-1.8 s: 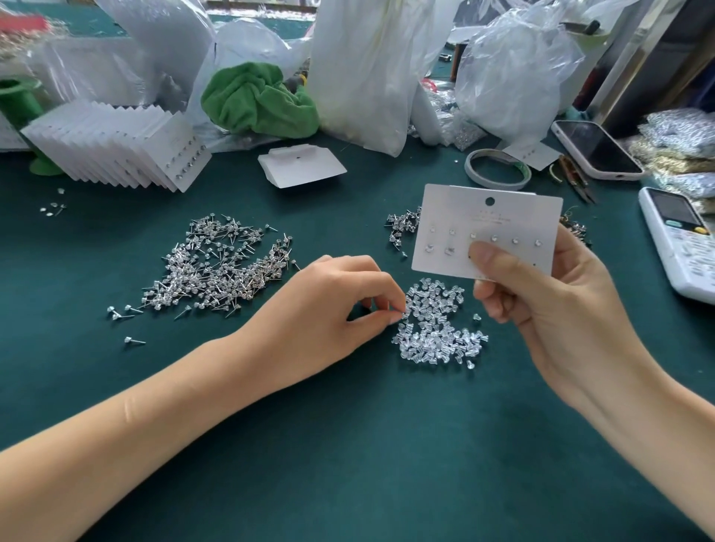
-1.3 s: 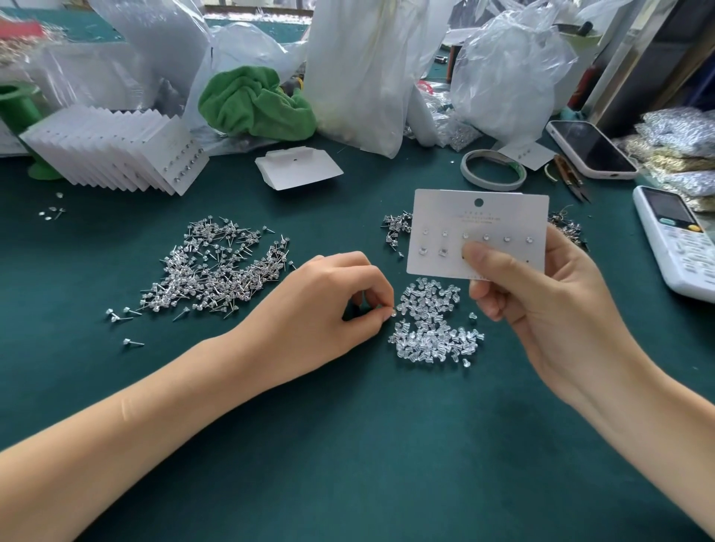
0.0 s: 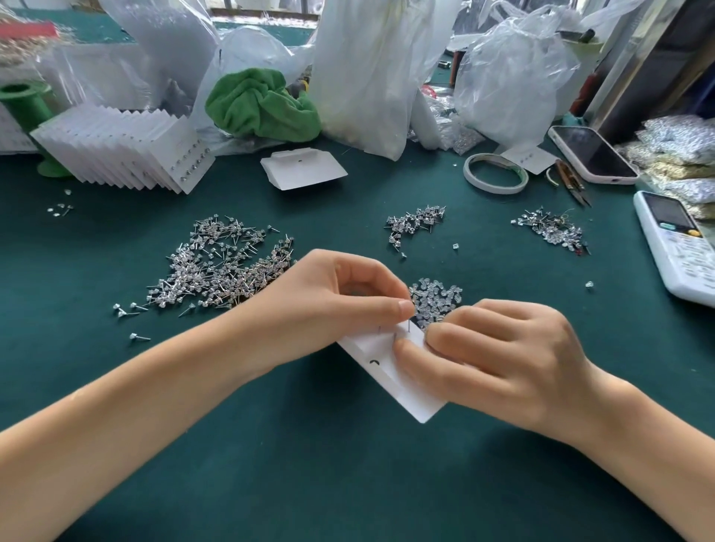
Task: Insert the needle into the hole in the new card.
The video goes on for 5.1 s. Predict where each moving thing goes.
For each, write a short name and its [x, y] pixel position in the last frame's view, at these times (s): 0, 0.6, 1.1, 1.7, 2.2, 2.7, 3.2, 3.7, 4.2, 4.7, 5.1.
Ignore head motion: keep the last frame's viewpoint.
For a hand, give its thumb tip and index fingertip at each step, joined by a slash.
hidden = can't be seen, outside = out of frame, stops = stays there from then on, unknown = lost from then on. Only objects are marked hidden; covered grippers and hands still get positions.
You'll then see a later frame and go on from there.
white earring display card: [399, 363] [399, 357] [399, 359] [398, 361] [397, 349] [392, 358] [390, 362] [452, 239] [430, 254] [474, 226] [482, 223]
left hand: [418, 314]/[418, 314] [414, 319]/[414, 323] [414, 318]/[412, 326] [409, 324]/[409, 328] [405, 312]/[405, 314] [403, 318]/[403, 323] [398, 325]/[401, 329] [393, 266]/[411, 239] [386, 257]/[404, 257] [376, 265]/[389, 261] [401, 311]/[406, 306]
right hand: [432, 326]/[402, 334] [425, 322]/[399, 328] [428, 315]/[405, 326] [429, 314]/[402, 330] [431, 299]/[398, 319] [428, 307]/[395, 323] [415, 313]/[392, 326] [436, 257]/[449, 225] [440, 258]/[417, 249] [485, 237]/[469, 222] [491, 233]/[478, 217]

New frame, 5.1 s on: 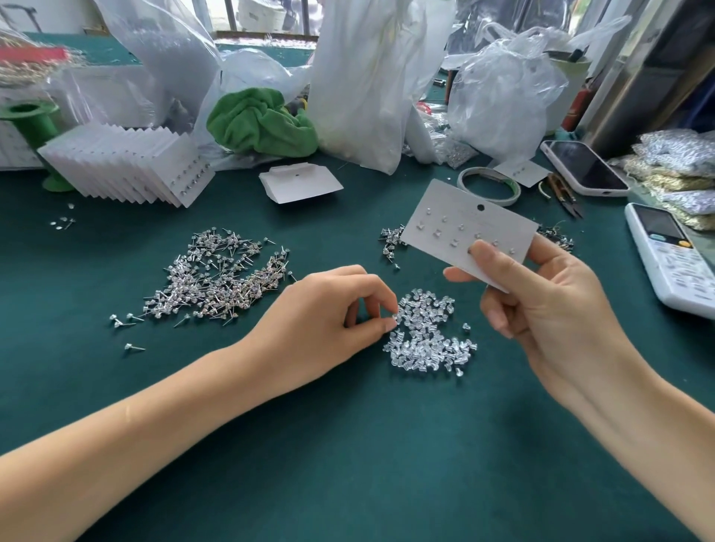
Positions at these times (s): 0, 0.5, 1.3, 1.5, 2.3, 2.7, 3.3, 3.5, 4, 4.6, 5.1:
white earring display card: [469, 235] [456, 244] [368, 341] [363, 355] [376, 362] [373, 362] [371, 356] [371, 357] [372, 356] [375, 351] [374, 357]
left hand: [393, 321]/[398, 317] [394, 316]/[393, 314] [374, 270]/[382, 259] [377, 315]/[399, 293] [389, 325]/[406, 312] [389, 329]/[402, 316] [386, 325]/[397, 301] [385, 329]/[394, 308] [388, 331]/[394, 312] [390, 320]/[397, 303] [386, 328]/[400, 313]
right hand: [477, 244]/[466, 229] [468, 255]/[455, 237] [417, 333]/[390, 337] [422, 337]/[392, 345] [416, 338]/[391, 339] [412, 339]/[384, 335] [406, 333]/[384, 328] [406, 335]/[383, 329] [405, 337]/[386, 331] [412, 326]/[390, 325] [395, 333]/[387, 327]

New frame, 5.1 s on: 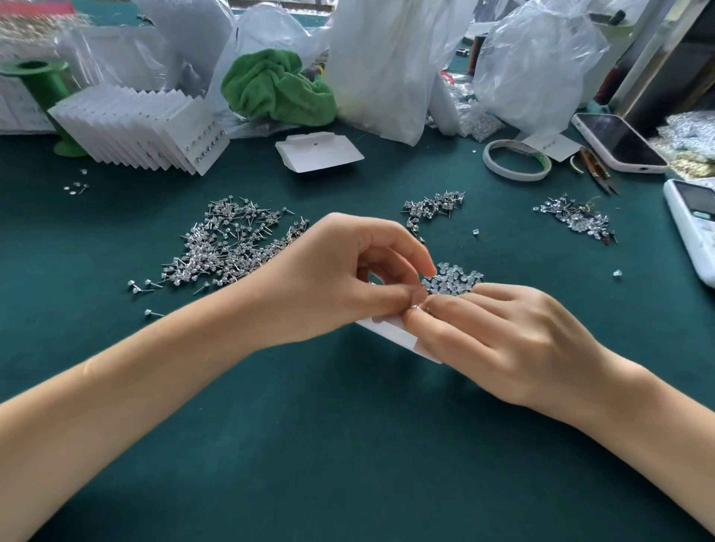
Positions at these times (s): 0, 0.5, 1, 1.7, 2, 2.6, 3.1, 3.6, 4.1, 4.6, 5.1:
white earring display card: [401, 330] [401, 326] [396, 330] [453, 230] [430, 234] [376, 232] [385, 241] [383, 241] [388, 242] [379, 237] [377, 223]
silver stud earring: hidden hidden hidden hidden hidden hidden hidden [448, 218] [418, 233] [412, 235] hidden
left hand: [416, 299]/[432, 283] [414, 299]/[433, 293] [410, 310]/[435, 296] [444, 293]/[443, 180] [436, 275]/[421, 192] [398, 262]/[365, 185] [404, 276]/[387, 199] [402, 274]/[384, 201] [411, 276]/[387, 204] [406, 268]/[385, 203] [397, 248]/[372, 187]
right hand: [425, 305]/[416, 299] [417, 305]/[416, 300] [429, 308]/[419, 312] [436, 256]/[479, 223] [476, 218]/[463, 223] [462, 220]/[460, 220] [451, 205]/[451, 205] [451, 215]/[447, 217] [414, 234]/[420, 228] [411, 244]/[410, 234] [453, 210]/[455, 213]

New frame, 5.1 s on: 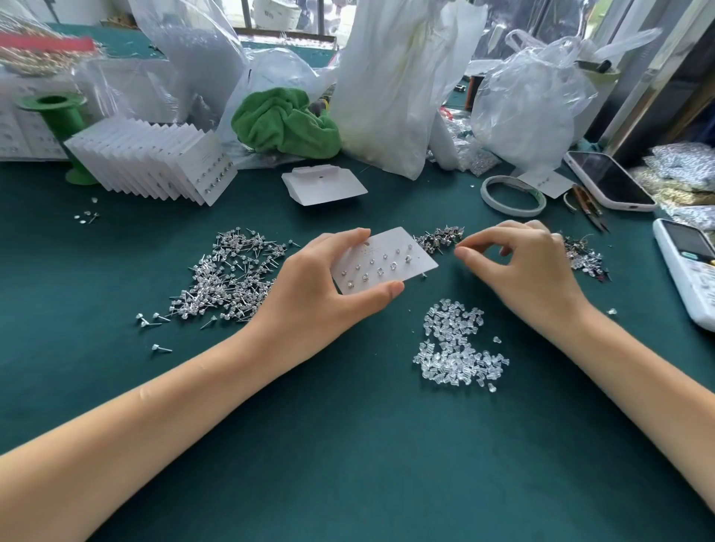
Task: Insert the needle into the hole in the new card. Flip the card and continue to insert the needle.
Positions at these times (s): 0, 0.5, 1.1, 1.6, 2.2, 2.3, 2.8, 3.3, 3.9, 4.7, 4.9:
white earring display card: [382, 262] [393, 270] [392, 272] [395, 279] [403, 287] [404, 288] [404, 280] [410, 283] [440, 238] [484, 242] [481, 243]
silver stud earring: hidden hidden [439, 233] [439, 274] [441, 277] [441, 278] hidden hidden hidden hidden hidden
left hand: [402, 287]/[377, 225] [412, 301]/[387, 230] [412, 305]/[389, 233] [417, 310]/[395, 239] [422, 320]/[405, 247] [423, 320]/[406, 248] [421, 310]/[405, 240] [425, 315]/[411, 241] [410, 285]/[364, 192] [425, 346]/[432, 346] [418, 344]/[427, 340]
right hand: [454, 247]/[455, 249] [430, 243]/[432, 241] [444, 233]/[440, 233] [440, 278]/[442, 277] [438, 272]/[447, 281] [436, 272]/[446, 279] [448, 256]/[453, 251] [443, 285]/[426, 278] [469, 253]/[463, 241] [510, 264]/[515, 251] [508, 265]/[510, 249]

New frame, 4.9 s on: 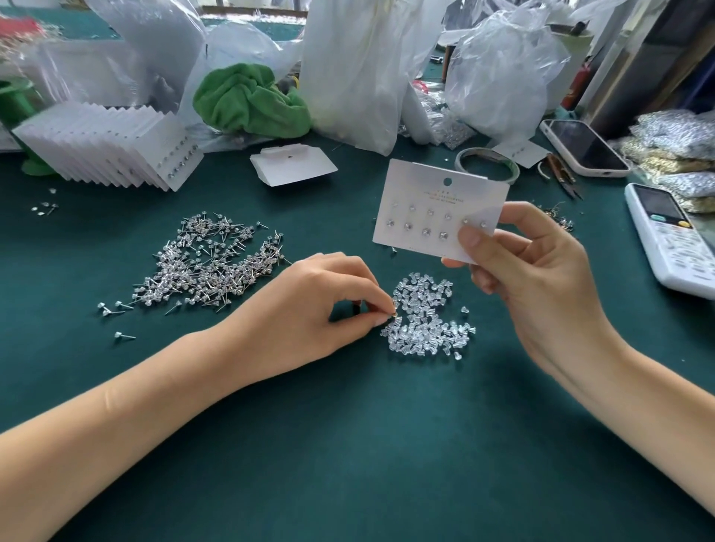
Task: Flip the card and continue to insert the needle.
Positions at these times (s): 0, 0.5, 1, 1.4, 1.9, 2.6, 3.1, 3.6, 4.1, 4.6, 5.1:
white earring display card: [439, 211] [404, 249] [373, 335] [377, 334] [374, 338] [377, 344] [375, 346] [379, 341] [370, 347] [363, 354] [391, 271]
left hand: [386, 317]/[394, 313] [355, 233]/[356, 229] [412, 301]/[409, 300] [408, 299]/[408, 307] [405, 306]/[409, 313] [405, 315]/[412, 324] [401, 319]/[409, 327] [404, 313]/[408, 314] [400, 319]/[403, 325] [394, 327]/[400, 331] [392, 290]/[399, 257]
right hand: [465, 231]/[468, 216] [442, 270]/[453, 251] [414, 297]/[401, 303] [414, 295]/[404, 303] [410, 301]/[404, 311] [414, 303]/[398, 312] [418, 301]/[396, 313] [423, 296]/[399, 311] [421, 307]/[392, 322] [424, 309]/[391, 327] [426, 279]/[415, 259]

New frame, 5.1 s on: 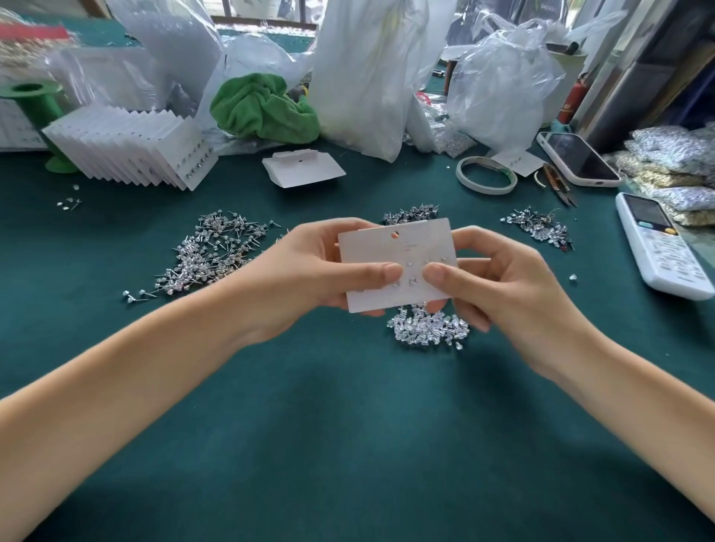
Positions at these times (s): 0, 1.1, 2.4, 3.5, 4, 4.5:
white earring display card: [399, 265] [427, 218] [352, 317] [344, 341] [344, 349] [350, 343]
left hand: [400, 281]/[405, 253] [388, 308]/[390, 308] [351, 253]/[352, 249] [385, 315]/[394, 310] [385, 327]/[394, 321] [388, 319]/[400, 308]
right hand: [431, 271]/[421, 255] [467, 233]/[446, 225] [423, 298]/[383, 307] [405, 314]/[374, 320] [400, 319]/[373, 327] [402, 320]/[372, 317]

